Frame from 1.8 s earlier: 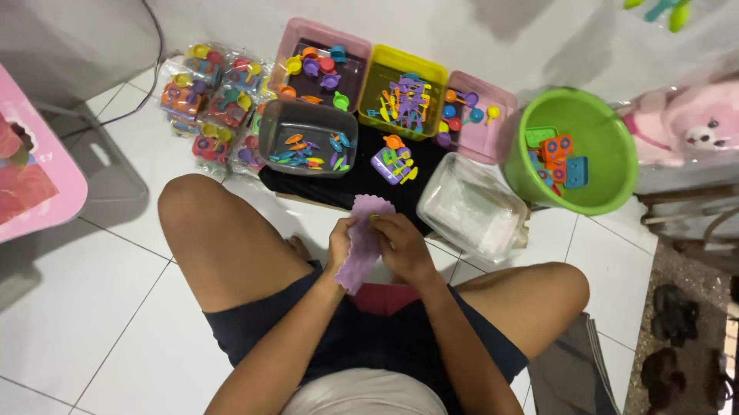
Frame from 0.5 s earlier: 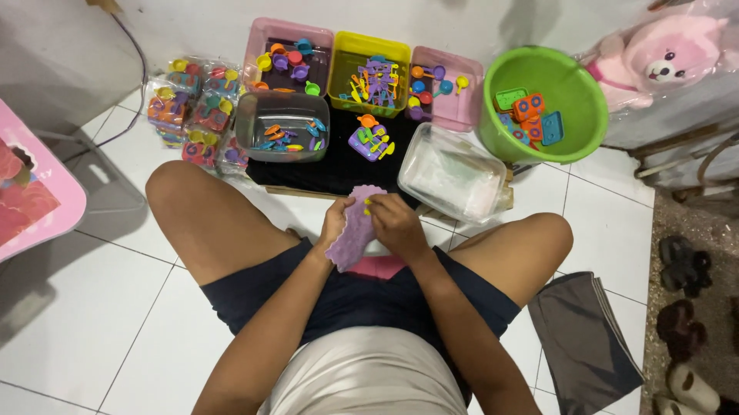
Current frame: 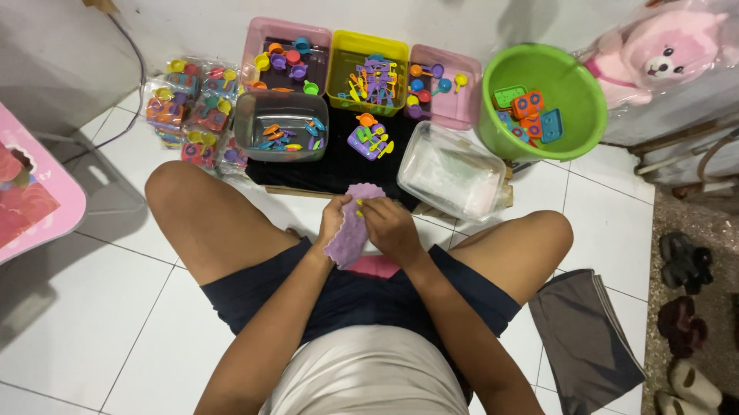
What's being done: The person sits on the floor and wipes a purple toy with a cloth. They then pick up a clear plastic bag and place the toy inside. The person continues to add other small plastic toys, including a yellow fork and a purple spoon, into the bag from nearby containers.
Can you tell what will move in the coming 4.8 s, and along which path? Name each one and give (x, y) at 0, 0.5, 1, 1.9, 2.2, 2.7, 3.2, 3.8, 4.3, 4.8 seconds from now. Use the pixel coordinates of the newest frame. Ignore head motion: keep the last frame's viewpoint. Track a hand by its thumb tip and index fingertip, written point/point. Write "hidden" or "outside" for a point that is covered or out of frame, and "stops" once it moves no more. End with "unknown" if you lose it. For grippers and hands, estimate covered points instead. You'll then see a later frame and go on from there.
right hand: (364, 211)/(359, 209) (374, 207)/(368, 208) (376, 205)/(372, 208) (368, 214)/(365, 216) (370, 210)/(364, 212) (378, 202)/(373, 204) (369, 206)/(364, 209) stops

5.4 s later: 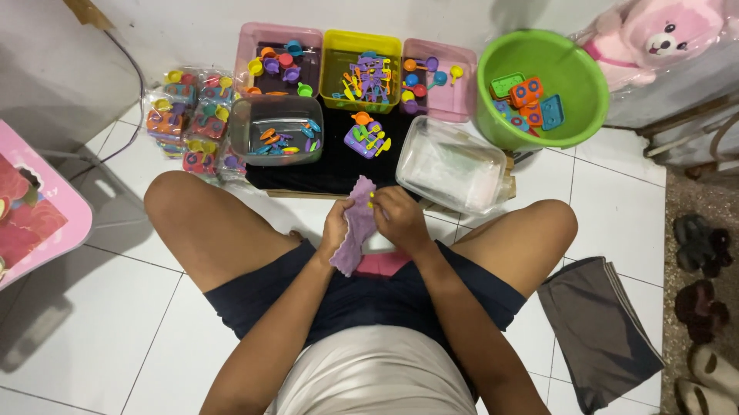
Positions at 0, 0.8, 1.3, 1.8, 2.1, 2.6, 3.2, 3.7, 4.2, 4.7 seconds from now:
purple cloth with grey back: (356, 227) (354, 230) (357, 229) (357, 232) (357, 236) (360, 228) (350, 224) (318, 197) (277, 132) (277, 132)
small yellow toy utensil: (372, 199) (365, 205) (371, 201) (363, 201) (362, 203) (392, 189) (382, 142) (371, 146) stops
left hand: (341, 199)/(352, 203) (343, 201)/(353, 204) (343, 197)/(353, 202) (350, 198)/(360, 203) (349, 196)/(363, 201) (345, 196)/(356, 202) (322, 198)/(333, 207) (293, 166)/(304, 166) (268, 122)/(243, 109) (365, 178)/(354, 156)
right hand: (376, 205)/(373, 206) (369, 208)/(365, 211) (374, 203)/(371, 205) (367, 205)/(362, 207) (366, 205)/(363, 208) (393, 191)/(396, 190) (387, 142)/(388, 135) (398, 154)/(392, 150) (432, 180)/(434, 174) (438, 161)/(442, 160)

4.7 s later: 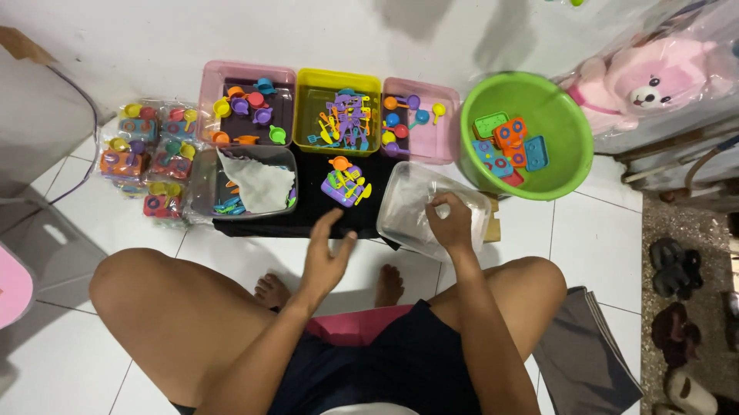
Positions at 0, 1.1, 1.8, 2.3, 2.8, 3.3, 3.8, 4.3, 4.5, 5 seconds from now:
purple cloth with grey back: (260, 183) (260, 183) (260, 183) (260, 183) (240, 164) (309, 170) (424, 243) (431, 261) (420, 263) (515, 313)
clear plastic bag: (433, 210) (340, 188) (284, 176) (112, 192) (59, 203) (134, 170) (540, 218) (559, 244) (566, 253) (526, 285)
left hand: (354, 237)/(342, 212) (336, 194)/(343, 184) (291, 185)/(302, 173) (88, 209)/(112, 185) (22, 233)/(45, 205) (118, 191)/(130, 177) (517, 206)/(551, 193) (539, 229)/(568, 218) (547, 239)/(574, 230) (509, 271)/(521, 268)
right hand: (428, 207)/(432, 206) (429, 199)/(429, 197) (459, 168)/(444, 168) (272, 180)/(273, 170) (249, 184)/(250, 181) (332, 145)/(318, 142) (488, 293)/(509, 242) (494, 315)/(501, 270) (488, 319)/(492, 277) (550, 341)/(541, 305)

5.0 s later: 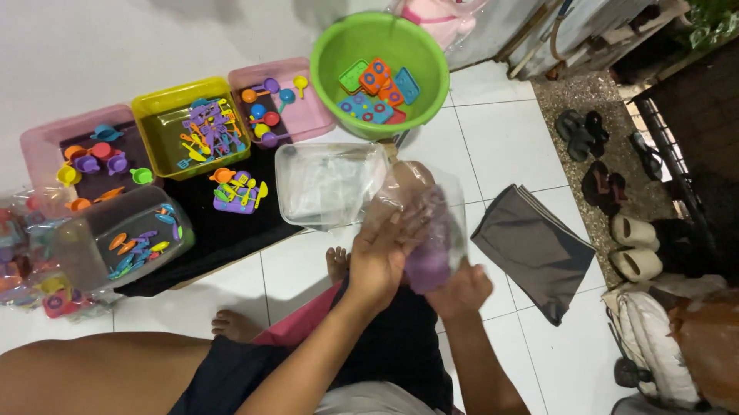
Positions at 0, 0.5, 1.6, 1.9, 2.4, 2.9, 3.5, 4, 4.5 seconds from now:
purple cloth with grey back: (428, 248) (456, 234) (440, 231) (436, 254) (417, 253) (441, 241) (501, 233) (419, 235) (432, 254)
clear plastic bag: (416, 219) (407, 214) (385, 216) (402, 215) (487, 177) (416, 227) (382, 222) (385, 225) (414, 210)
left hand: (396, 215)/(405, 207) (374, 221)/(388, 219) (367, 220)/(381, 210) (422, 243)/(397, 215) (492, 194)/(504, 178) (402, 233)/(411, 227) (363, 232)/(367, 232) (372, 236)/(380, 232) (426, 225)/(430, 219)
right hand: (469, 257)/(444, 229) (480, 217)/(468, 204) (441, 257)/(428, 243) (452, 252)/(430, 246) (491, 269)/(451, 259) (462, 231)/(443, 221) (518, 237)/(512, 229) (400, 258)/(391, 255) (442, 262)/(427, 263)

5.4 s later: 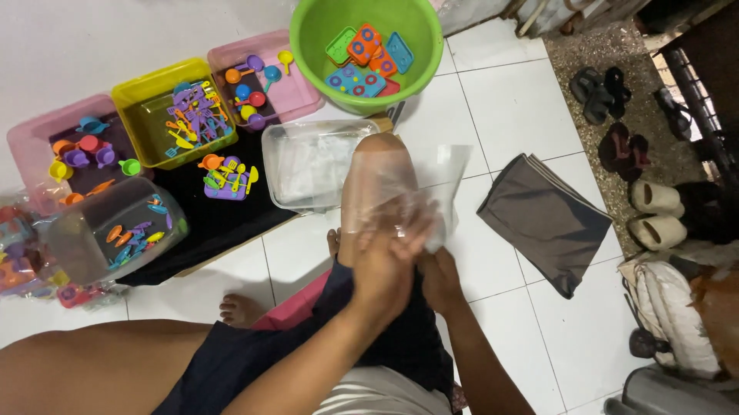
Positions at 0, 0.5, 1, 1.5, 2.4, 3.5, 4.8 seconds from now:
purple cloth with grey back: (439, 225) (436, 241) (426, 262) (410, 293) (416, 253) (436, 263) (404, 250)
clear plastic bag: (406, 194) (412, 168) (408, 178) (470, 148) (379, 205) (389, 212) (381, 226)
left hand: (394, 216)/(404, 197) (400, 180)/(419, 161) (407, 194)/(419, 169) (467, 146)/(485, 128) (369, 197)/(381, 181) (375, 208)/(376, 195) (360, 258)/(379, 245)
right hand: (425, 254)/(410, 254) (416, 249)/(406, 245) (393, 269)/(427, 245) (432, 244)/(425, 219) (427, 289)/(423, 241) (418, 268)/(421, 254) (421, 241)/(413, 228)

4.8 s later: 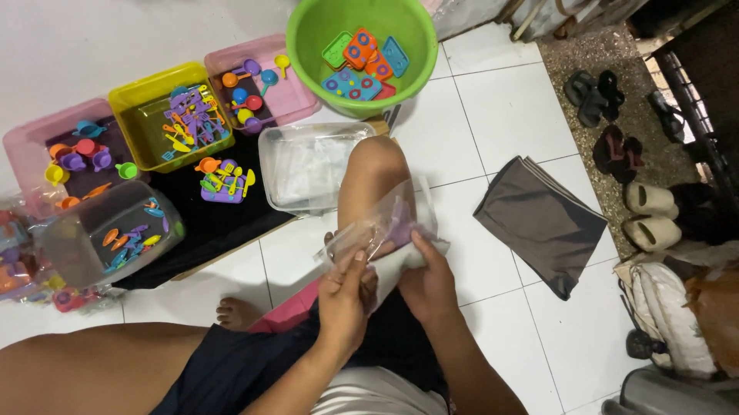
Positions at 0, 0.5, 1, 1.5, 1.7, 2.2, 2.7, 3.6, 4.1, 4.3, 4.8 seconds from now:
purple cloth with grey back: (402, 248) (438, 227) (389, 237) (465, 163) (322, 160) (16, 259) stops
clear plastic bag: (379, 225) (355, 231) (357, 233) (250, 212) (5, 211) outside outside (84, 146) (67, 156) outside (88, 139)
purple toy stove: (224, 184) (224, 184) (224, 184) (224, 184) (224, 184) (224, 184) (224, 184) (226, 198) (196, 196) (198, 177) (185, 52)
left hand: (358, 256)/(376, 243) (331, 266)/(346, 243) (350, 258)/(365, 245) (222, 231)/(242, 242) (28, 228)/(51, 191) outside outside (91, 152)/(85, 139) (35, 154)/(40, 144) outside/(3, 144) (81, 153)/(91, 142)
right hand: (418, 239)/(410, 227) (476, 205)/(446, 196) (396, 253)/(401, 212) (481, 165)/(476, 175) (370, 147)/(368, 151) (107, 220)/(112, 214) (266, 123)/(256, 122) (260, 208)/(209, 197) (197, 226)/(181, 174) (187, 206)/(190, 157) (169, 73)/outside

